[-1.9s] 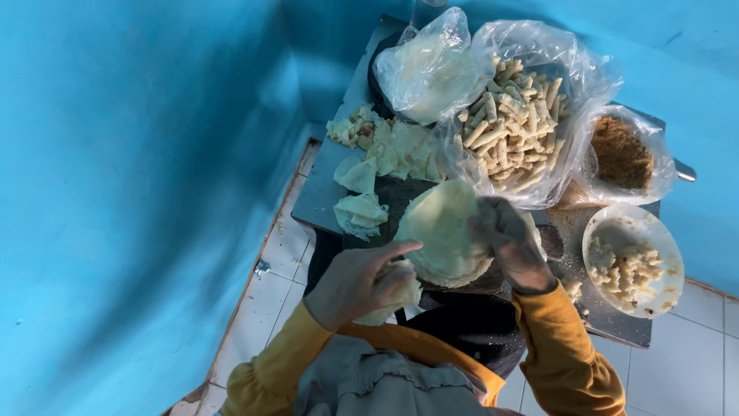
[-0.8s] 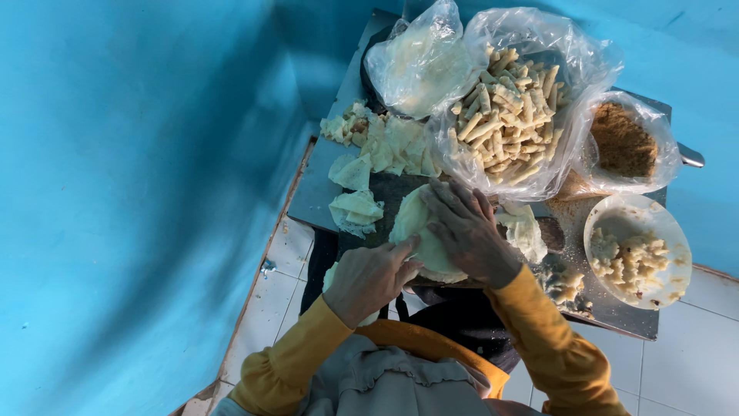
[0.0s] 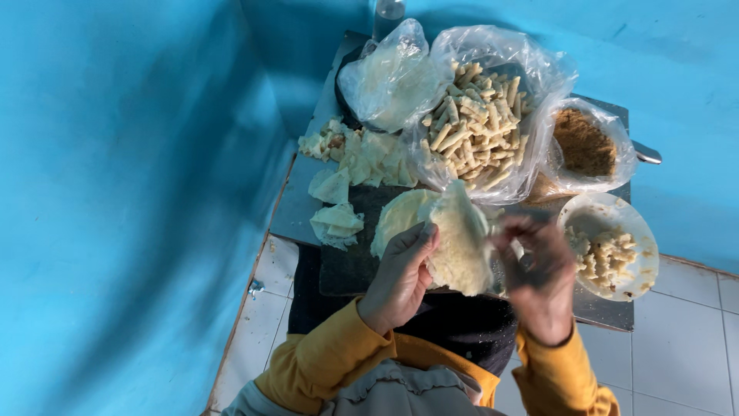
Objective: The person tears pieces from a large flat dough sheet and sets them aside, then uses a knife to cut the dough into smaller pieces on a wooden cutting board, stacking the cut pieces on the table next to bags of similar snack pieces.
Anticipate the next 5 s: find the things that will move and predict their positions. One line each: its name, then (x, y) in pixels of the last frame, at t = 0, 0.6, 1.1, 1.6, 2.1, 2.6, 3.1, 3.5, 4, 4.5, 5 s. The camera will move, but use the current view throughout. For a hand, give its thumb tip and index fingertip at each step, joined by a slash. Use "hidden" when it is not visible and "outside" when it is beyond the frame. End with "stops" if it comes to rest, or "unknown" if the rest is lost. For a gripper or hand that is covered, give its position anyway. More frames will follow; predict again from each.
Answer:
thin round dough sheet: (458, 243) (457, 227) (456, 226) (469, 231) (489, 234) (513, 238) (486, 248) (494, 248) (470, 238) (469, 254) (470, 241)
thin round dough sheet: hidden hidden hidden (433, 222) (426, 240) (357, 190) (343, 193) stops
left hand: (431, 229)/(439, 232) (452, 260)/(466, 244) (451, 254)/(463, 238) (440, 244)/(450, 234) (419, 222)/(429, 231) (353, 165)/(343, 139) (446, 226)/(458, 227) (453, 244)/(464, 237) (452, 242)/(456, 215) (464, 242)/(465, 236) (465, 240)/(467, 236)
right hand: (496, 231)/(502, 223) (475, 250)/(470, 246) (477, 241)/(472, 240) (497, 228)/(479, 227) (520, 220)/(517, 220) (545, 222)/(531, 239) (518, 221)/(499, 210) (524, 224)/(507, 213) (499, 234)/(504, 221) (487, 245)/(488, 242) (481, 247)/(481, 238)

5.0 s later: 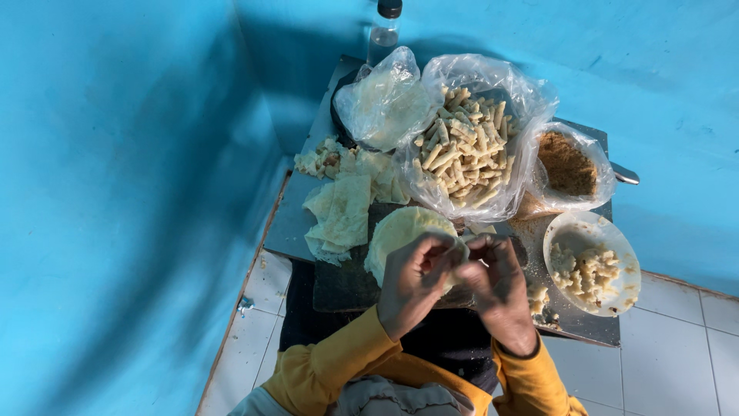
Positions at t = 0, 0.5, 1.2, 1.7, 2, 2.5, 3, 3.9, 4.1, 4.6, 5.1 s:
thin round dough sheet: (461, 257) (457, 269) (496, 252) (449, 268) (442, 222) (467, 230) (436, 219) (418, 243) (419, 247) (415, 227) (415, 227)
thin round dough sheet: hidden hidden (419, 249) (359, 300) hidden hidden hidden (316, 274) (317, 272) (420, 312) (453, 261)
left hand: (455, 256)/(457, 252) (443, 245)/(443, 250) (372, 229)/(374, 231) (416, 279)/(416, 262) (413, 218)/(408, 217) (438, 220)/(442, 212) (403, 229)/(397, 235) (377, 271)/(384, 267) (381, 275)/(388, 271) (447, 267)/(447, 251) (424, 259)/(423, 237)
right hand: (471, 262)/(471, 253) (485, 259)/(489, 246) (515, 245)/(508, 237) (466, 264)/(463, 253) (476, 232)/(473, 217) (501, 230)/(497, 214) (470, 236)/(466, 228) (460, 278)/(455, 268) (461, 281)/(457, 272) (430, 294)/(423, 289) (493, 257)/(492, 244)

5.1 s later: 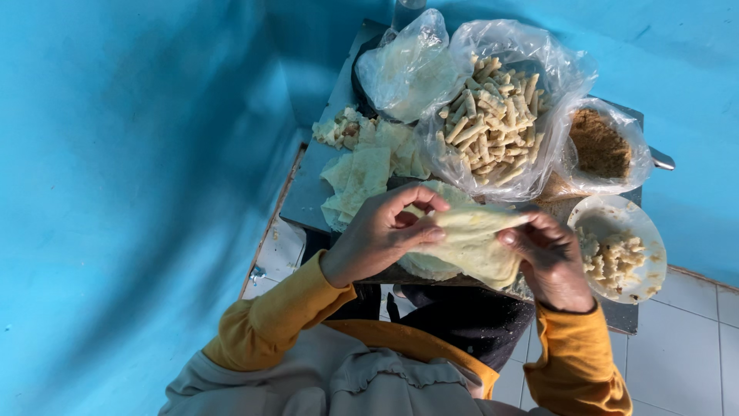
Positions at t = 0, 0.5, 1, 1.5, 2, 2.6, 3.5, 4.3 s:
thin round dough sheet: (471, 240) (436, 230) (434, 221) (443, 257) stops
thin round dough sheet: (357, 180) (357, 180) (357, 180) (364, 183) (415, 164) (454, 169) (454, 188) (445, 199)
left hand: (442, 237)/(442, 214) (416, 204)/(415, 188) (419, 216)/(425, 195) (354, 165)/(347, 165) (410, 158)/(406, 155) (450, 218)/(459, 178) (431, 198)/(427, 189) (428, 198)/(429, 192)
right hand: (511, 239)/(511, 226) (471, 214)/(467, 207) (460, 218)/(471, 189) (437, 234)/(437, 200) (433, 213)/(446, 169) (467, 198)/(456, 193) (486, 200)/(469, 195) (512, 200)/(509, 193)

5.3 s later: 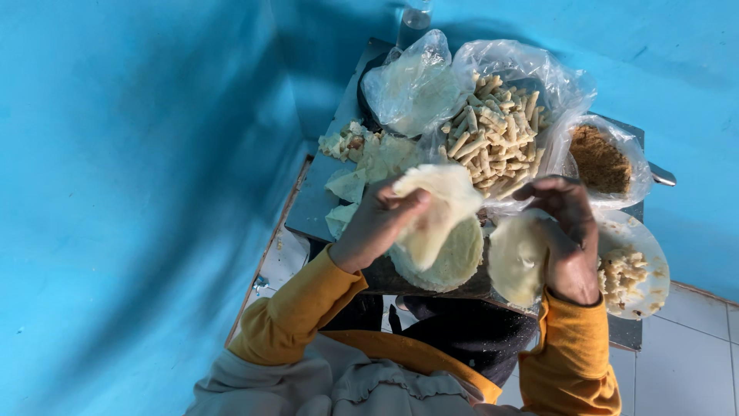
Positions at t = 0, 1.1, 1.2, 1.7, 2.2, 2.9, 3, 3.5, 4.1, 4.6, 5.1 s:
thin round dough sheet: (436, 209) (441, 229) (442, 229) (442, 231) (469, 227) (479, 231) (483, 249) (494, 243) (484, 221) (484, 223) (444, 243)
thin round dough sheet: (518, 258) hidden hidden (489, 269) (514, 260) (536, 268) (546, 274) (518, 286) (516, 276) (520, 275) (501, 276)
left hand: (423, 196)/(438, 190) (408, 249)/(417, 249) (404, 253)/(411, 254) (416, 240)/(417, 237) (467, 209)/(465, 185) (463, 217)/(470, 228) (467, 226)/(476, 232) (453, 223)/(467, 215) (437, 213)/(448, 190) (441, 213)/(448, 197) (418, 218)/(414, 217)
right hand: (530, 210)/(537, 188) (472, 267)/(472, 257) (474, 270)/(476, 259) (473, 262)/(476, 256) (518, 207)/(519, 201) (537, 221)/(528, 200) (527, 239)/(515, 226) (534, 227)/(532, 218) (533, 220)/(527, 221) (531, 225)/(528, 223) (477, 232)/(475, 228)

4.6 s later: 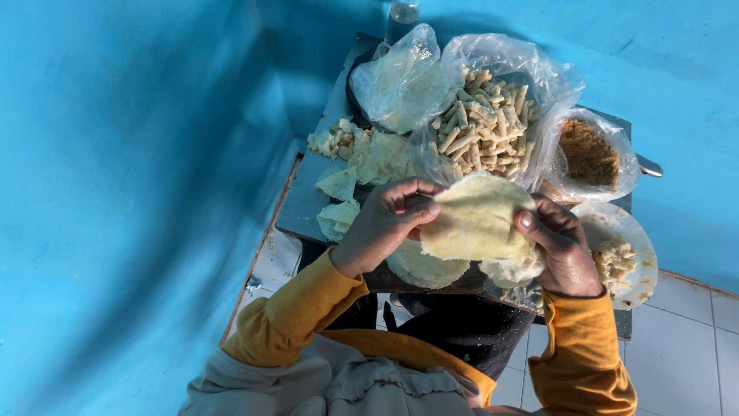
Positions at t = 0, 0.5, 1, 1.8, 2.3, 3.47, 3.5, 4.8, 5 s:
thin round dough sheet: (476, 218) (437, 238) (453, 244) (482, 260) (485, 239) (488, 269) (487, 269) (473, 270) (474, 271)
thin round dough sheet: (513, 269) (494, 270) (495, 273) (516, 275) (509, 276) (513, 276) (511, 278) (479, 297) (482, 300)
left hand: (433, 209)/(440, 193) (410, 214)/(406, 214) (456, 228)/(454, 227) (470, 264)/(481, 251) (484, 265)/(486, 264) (469, 257)/(480, 250) (468, 256)/(479, 247) (471, 259)/(468, 246) (472, 260)/(467, 251)
right hand: (523, 219)/(519, 217) (470, 227)/(467, 223) (470, 241)/(476, 207) (520, 229)/(521, 225) (509, 234)/(511, 232) (511, 246)/(517, 240) (512, 250)/(517, 248) (483, 260)/(481, 256) (487, 261)/(483, 256)

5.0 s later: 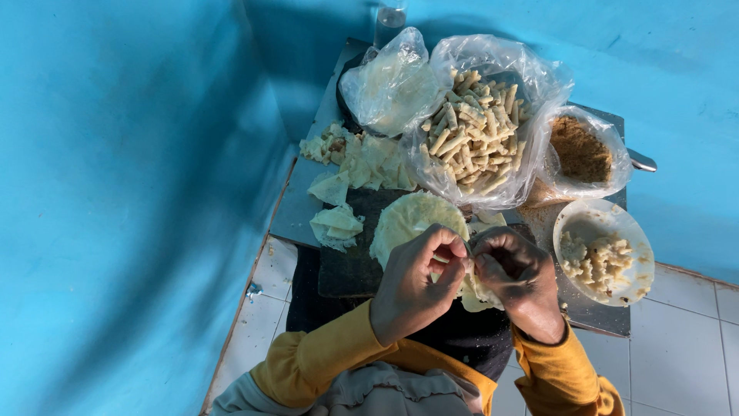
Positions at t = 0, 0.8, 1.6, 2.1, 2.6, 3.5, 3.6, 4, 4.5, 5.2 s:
thin round dough sheet: (469, 272) (471, 262) (444, 267) (445, 246) (502, 179) (431, 238) stops
thin round dough sheet: (478, 300) (484, 309) (493, 277) (489, 268) (560, 246) (493, 269) (493, 270) (494, 275) (494, 281) (465, 241)
left hand: (466, 261)/(461, 252) (479, 276)/(472, 239) (437, 220)/(453, 211) (432, 225)/(446, 214) (451, 168)/(461, 161) (409, 231)/(400, 216) (415, 261)/(412, 243) (413, 262)/(413, 260) (435, 276)/(431, 256) (451, 231)/(455, 227)
right hand: (483, 261)/(478, 256) (494, 256)/(488, 248) (480, 249)/(474, 211) (491, 236)/(490, 224) (558, 185)/(554, 175) (471, 232)/(478, 207) (462, 262)/(462, 241) (456, 280)/(451, 266) (493, 256)/(481, 230) (490, 228)/(480, 223)

